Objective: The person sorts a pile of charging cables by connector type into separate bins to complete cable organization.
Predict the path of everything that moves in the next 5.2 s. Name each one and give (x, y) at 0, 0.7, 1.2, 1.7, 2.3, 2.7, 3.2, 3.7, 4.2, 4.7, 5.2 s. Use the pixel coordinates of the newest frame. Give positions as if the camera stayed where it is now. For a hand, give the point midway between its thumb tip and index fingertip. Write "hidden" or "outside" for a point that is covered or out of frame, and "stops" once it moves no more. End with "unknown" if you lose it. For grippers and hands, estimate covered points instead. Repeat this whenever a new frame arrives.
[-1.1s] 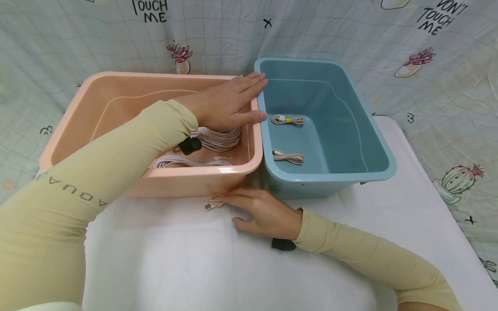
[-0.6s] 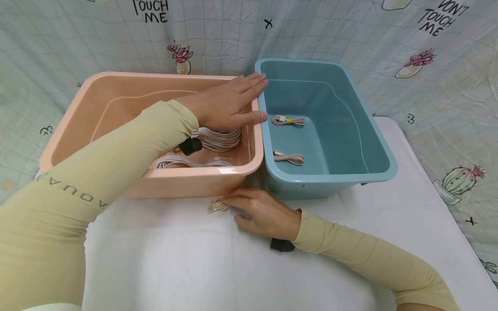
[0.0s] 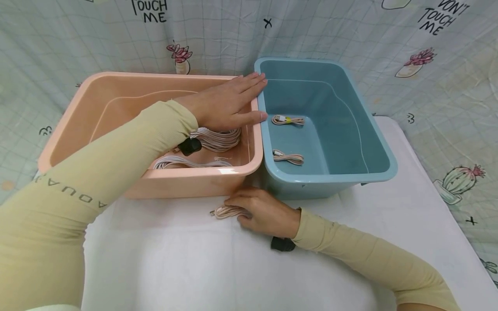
coiled pale pink charging cable: (230, 212) (232, 212) (232, 215) (233, 221) (234, 229) (236, 235) (238, 241) (245, 233) (253, 217) (267, 188) (279, 152)
right hand: (230, 211) (232, 211) (231, 216) (231, 222) (230, 229) (230, 235) (230, 243) (236, 232) (244, 218) (259, 186) (275, 153)

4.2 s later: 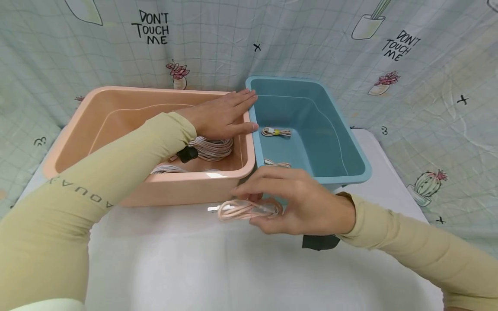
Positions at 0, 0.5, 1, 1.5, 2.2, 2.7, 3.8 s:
coiled pale pink charging cable: (248, 209) (260, 183) (269, 153) (278, 128) (285, 110) (283, 109) (279, 139)
right hand: (240, 210) (253, 182) (266, 154) (277, 132) (284, 113) (282, 110) (281, 116)

